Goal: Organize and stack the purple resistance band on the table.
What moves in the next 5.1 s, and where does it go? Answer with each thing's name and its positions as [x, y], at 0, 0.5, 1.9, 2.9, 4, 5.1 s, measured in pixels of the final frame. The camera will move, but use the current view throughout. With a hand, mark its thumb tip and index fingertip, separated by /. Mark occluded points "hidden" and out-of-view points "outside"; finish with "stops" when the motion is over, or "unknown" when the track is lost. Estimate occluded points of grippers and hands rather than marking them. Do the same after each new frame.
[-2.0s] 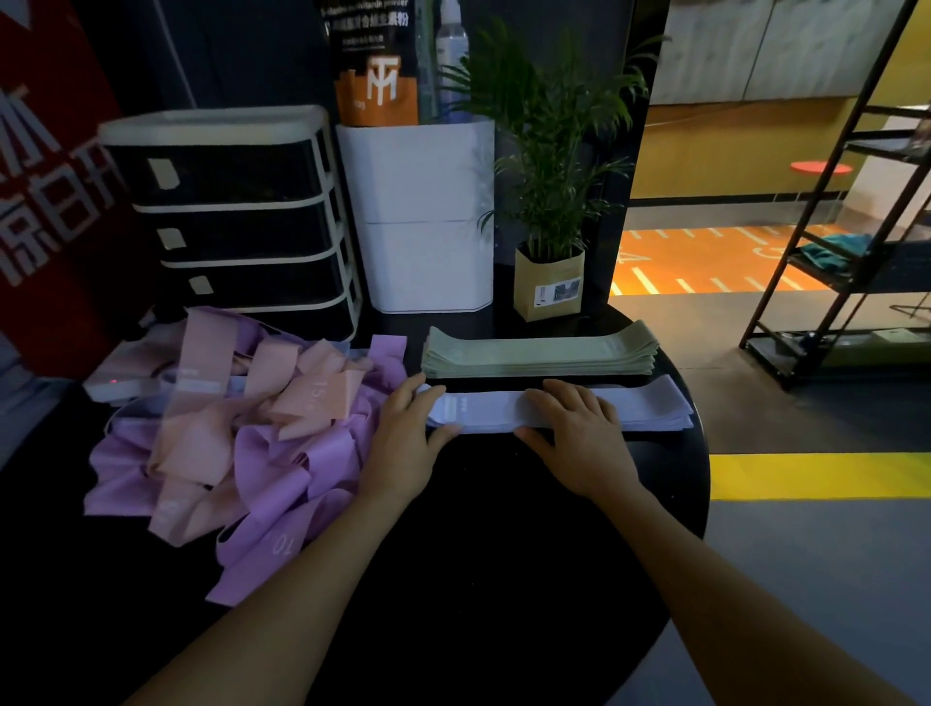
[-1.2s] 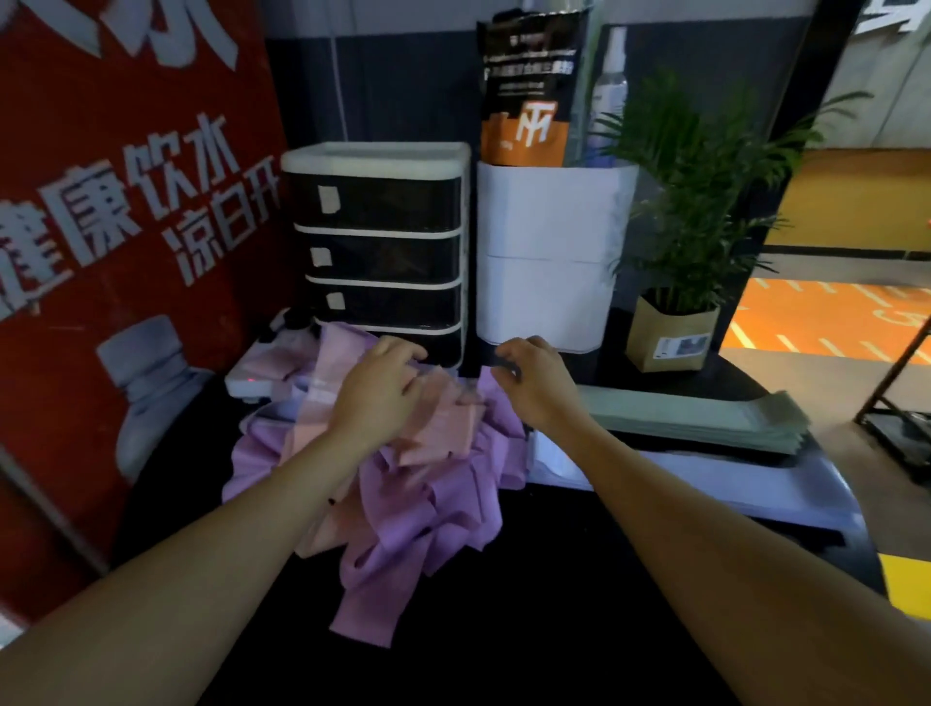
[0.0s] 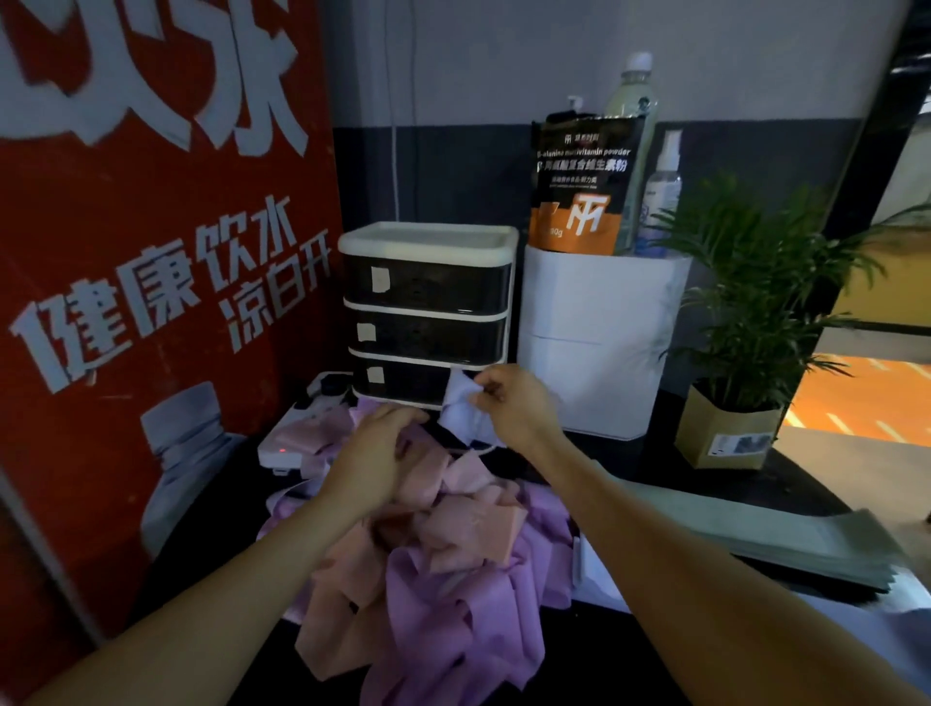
lavender resistance band: [464, 410] [455, 422] [756, 661] [713, 583] [766, 618] [745, 616]
left hand: [426, 442]/[426, 423] [454, 406]/[422, 353] [691, 502]/[684, 582] [592, 482]/[557, 489] [610, 535]/[595, 534] [596, 588]/[586, 544]
right hand: [476, 392]/[473, 390] [462, 387]/[462, 389] [732, 500]/[727, 498] [744, 608]/[814, 603] outside [735, 631]/[725, 609]

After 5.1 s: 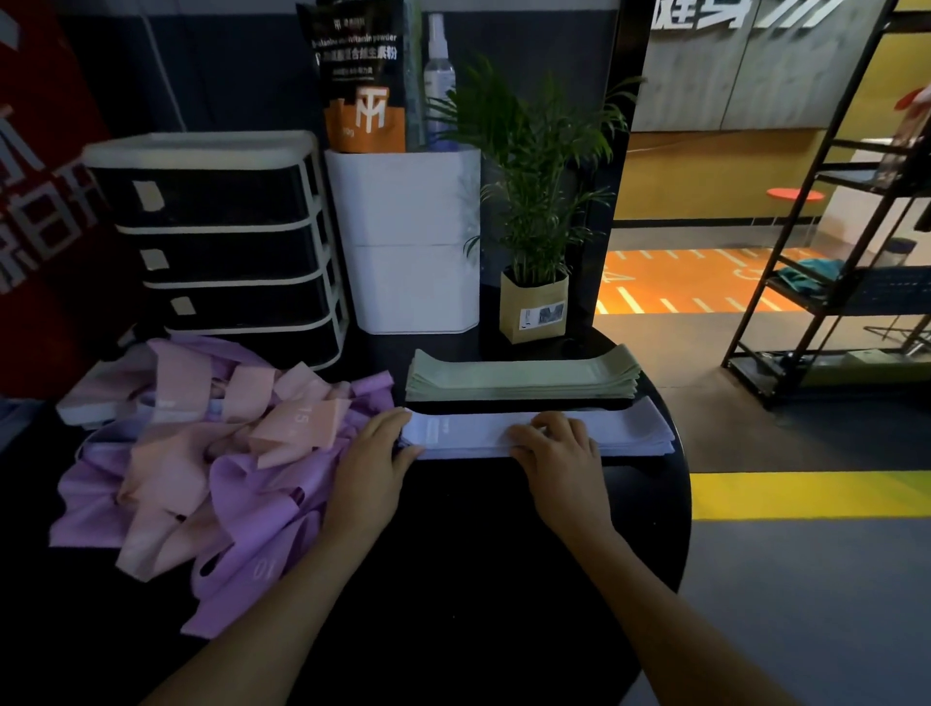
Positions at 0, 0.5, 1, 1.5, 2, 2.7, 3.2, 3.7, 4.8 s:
lavender resistance band: hidden hidden hidden hidden [132, 404] [76, 311] [83, 298] [10, 264] [287, 280]
left hand: [415, 448]/[406, 417] [411, 446]/[406, 416] [419, 435]/[413, 401] [239, 404]/[252, 381] [111, 420]/[110, 398] [77, 288]/[72, 287] [94, 221]/[86, 224] outside [149, 318]/[144, 333]
right hand: [517, 449]/[514, 436] [516, 448]/[516, 439] [513, 445]/[513, 422] [328, 404]/[332, 391] [205, 403]/[206, 373] [212, 368]/[223, 333] [174, 264]/[179, 279] [180, 262]/[208, 256] [407, 215]/[407, 225]

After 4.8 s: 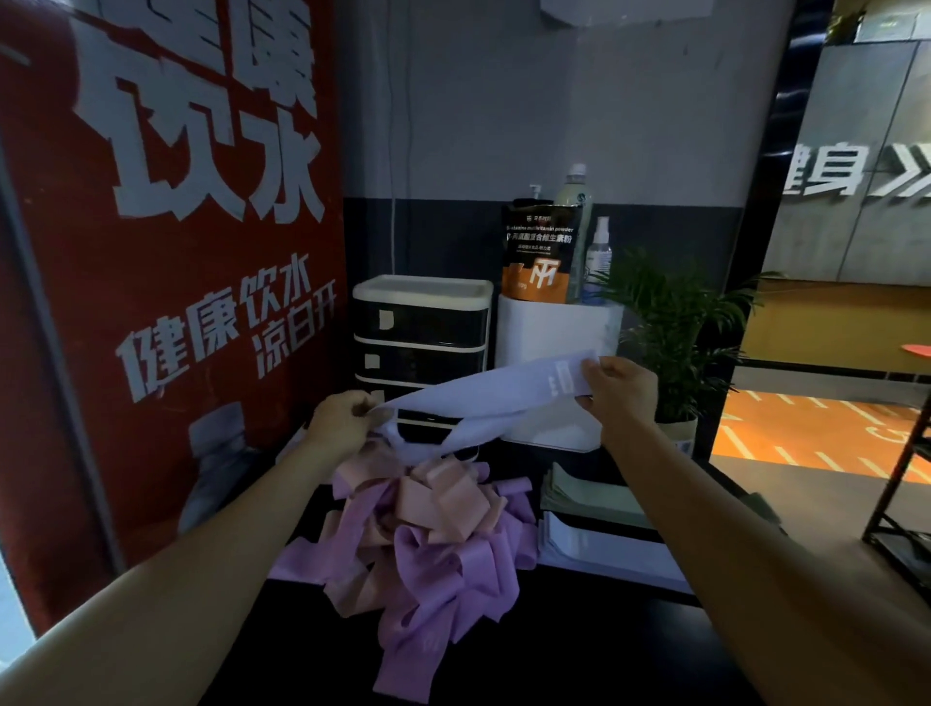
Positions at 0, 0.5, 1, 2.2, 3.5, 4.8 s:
lavender resistance band: [487, 396] [518, 434] [554, 450] [629, 451] [658, 562] [647, 561]
left hand: [388, 409]/[383, 419] [444, 444]/[427, 463] [511, 416]/[510, 404] [561, 391]/[549, 376] [551, 534]/[547, 527] [550, 550]/[551, 527]
right hand: [585, 360]/[581, 366] [636, 403]/[631, 422] [594, 358]/[586, 362] [688, 486]/[712, 506] [800, 564]/[783, 541] [654, 573]/[649, 559]

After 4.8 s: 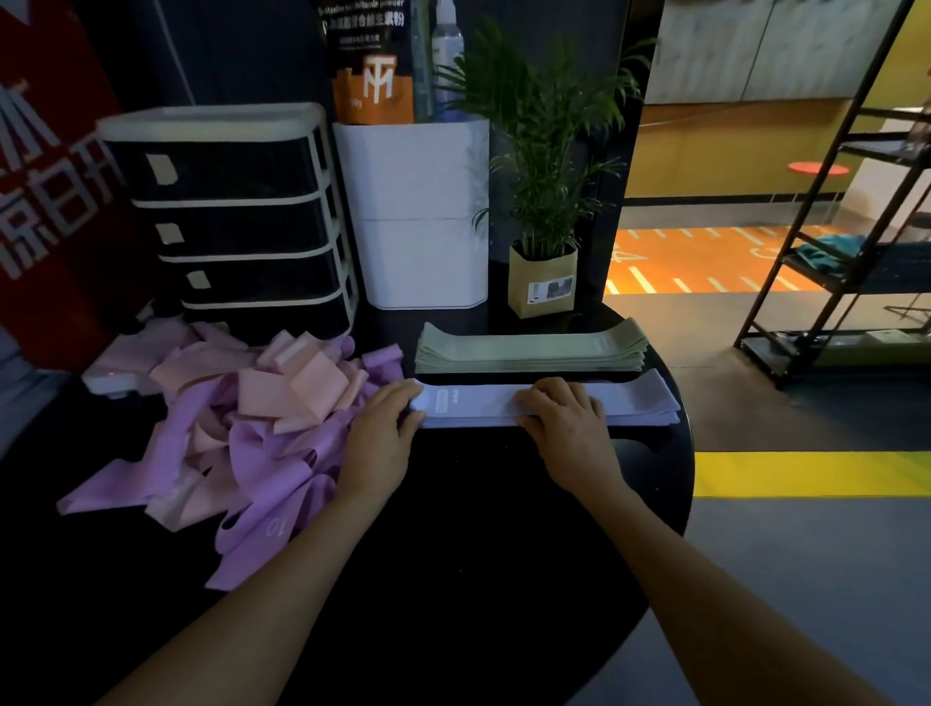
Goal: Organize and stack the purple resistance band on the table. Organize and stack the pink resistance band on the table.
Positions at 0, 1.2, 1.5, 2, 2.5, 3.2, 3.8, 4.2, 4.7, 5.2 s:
lavender resistance band: [516, 403] [544, 400] stops
pile of pink and purple bands: [240, 429] [222, 437] [228, 421] [202, 390] [167, 389] [184, 422] [190, 441] stops
pink resistance band: hidden hidden hidden hidden hidden [237, 417] [200, 286] [262, 263] [238, 245] [286, 321]
purple resistance band: hidden hidden hidden hidden hidden hidden hidden [224, 382] [120, 300] [125, 408]
left hand: [418, 413]/[418, 390] [181, 375]/[182, 364] [201, 362]/[182, 361] [178, 328]/[174, 316] [196, 376]/[191, 383] [202, 422]/[204, 405] [196, 301]/[191, 286] [215, 325]/[200, 358] [77, 217]/[100, 232] [157, 333]/[157, 331]
right hand: [521, 413]/[520, 400] [314, 351]/[328, 324] [306, 361]/[323, 330] [270, 337]/[262, 307] [236, 369]/[217, 335] [244, 414]/[243, 409] [154, 190]/[151, 192] [240, 127]/[224, 127] [291, 163]/[284, 169] [356, 246]/[352, 251]

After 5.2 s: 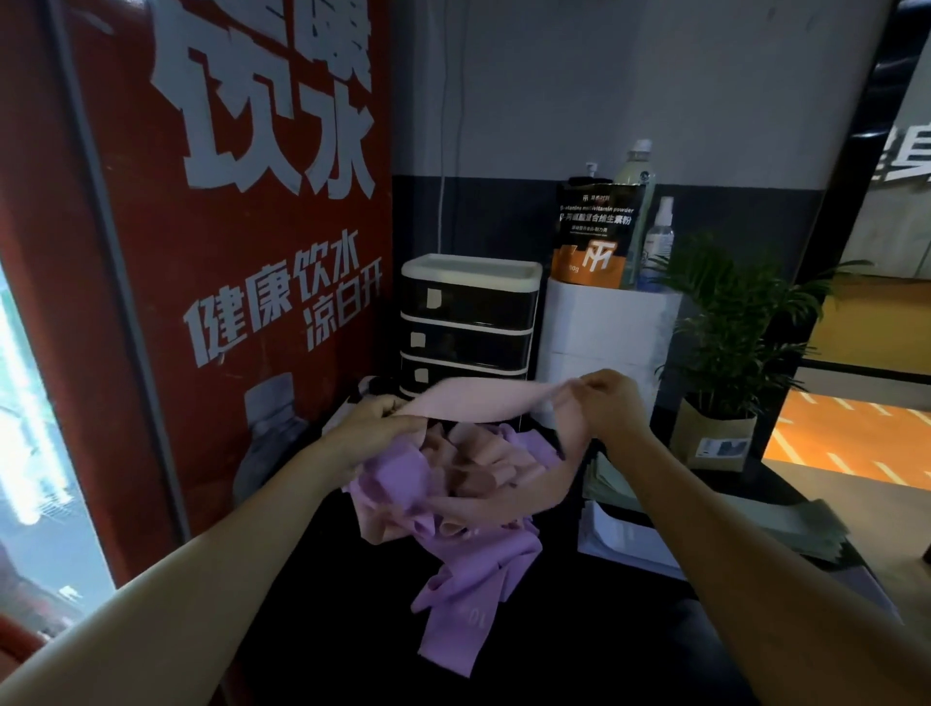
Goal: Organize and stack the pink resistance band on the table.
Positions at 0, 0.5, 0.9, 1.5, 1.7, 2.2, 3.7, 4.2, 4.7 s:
pink resistance band: [502, 429] [492, 526] [497, 493] [484, 486] [471, 476] [435, 474] hidden hidden hidden
purple resistance band: [396, 473] [435, 461] [459, 450] [489, 417] [489, 419] [462, 432] [471, 442] hidden hidden
pink resistance band: hidden hidden hidden hidden hidden hidden [463, 503] [476, 442] [553, 434]
left hand: [427, 422]/[423, 419] [441, 396]/[449, 402] [446, 457]/[448, 452] [449, 436]/[454, 442] [420, 422]/[424, 423] [360, 423]/[377, 407] [455, 514]/[446, 516] [454, 406]/[455, 392] [527, 363]/[521, 351]
right hand: [579, 384]/[570, 386] [441, 466]/[445, 465] [484, 414]/[480, 422] [538, 379]/[526, 386] [574, 372]/[557, 381] [513, 446]/[539, 437] [474, 508]/[464, 494] [491, 395]/[487, 390] [576, 331]/[558, 330]

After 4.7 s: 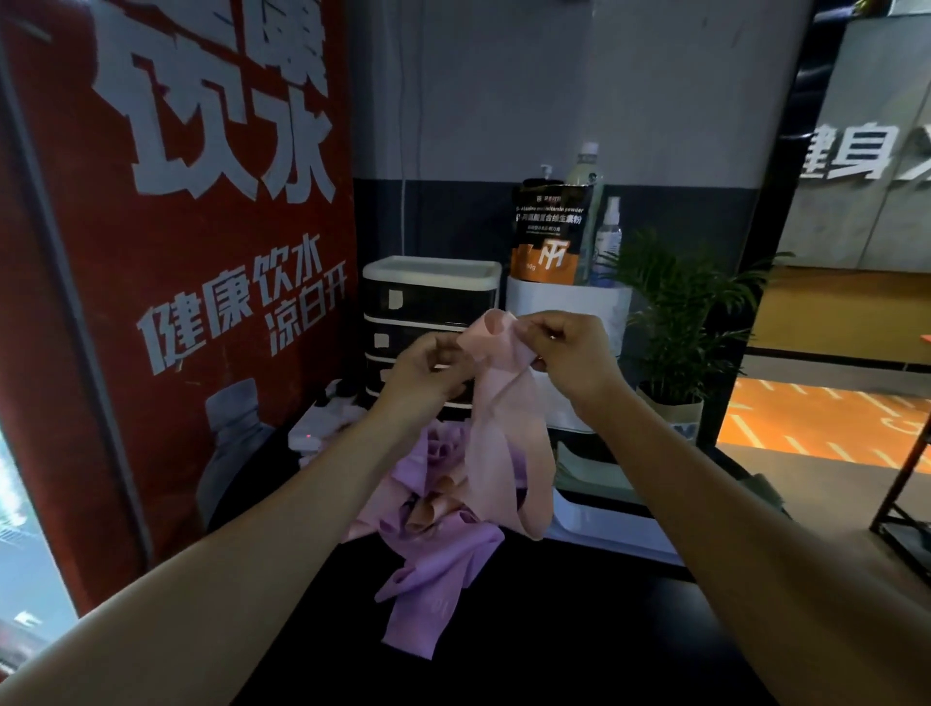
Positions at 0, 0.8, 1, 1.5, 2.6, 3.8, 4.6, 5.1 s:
pink resistance band: [506, 422] [605, 502] [577, 491] [546, 486] [586, 472] [649, 604] [652, 608] [682, 619]
left hand: [479, 356]/[474, 345] [607, 412]/[597, 387] [582, 388]/[592, 376] [541, 370]/[550, 369] [599, 507]/[598, 461] [536, 566]/[527, 537] [579, 601]/[578, 587] [540, 557]/[545, 542]
right hand: [524, 324]/[508, 324] [607, 361]/[602, 368] [605, 356]/[592, 362] [559, 400]/[579, 400] [653, 347]/[650, 353] [810, 625]/[816, 659] [687, 616]/[685, 608] [615, 555]/[605, 535]

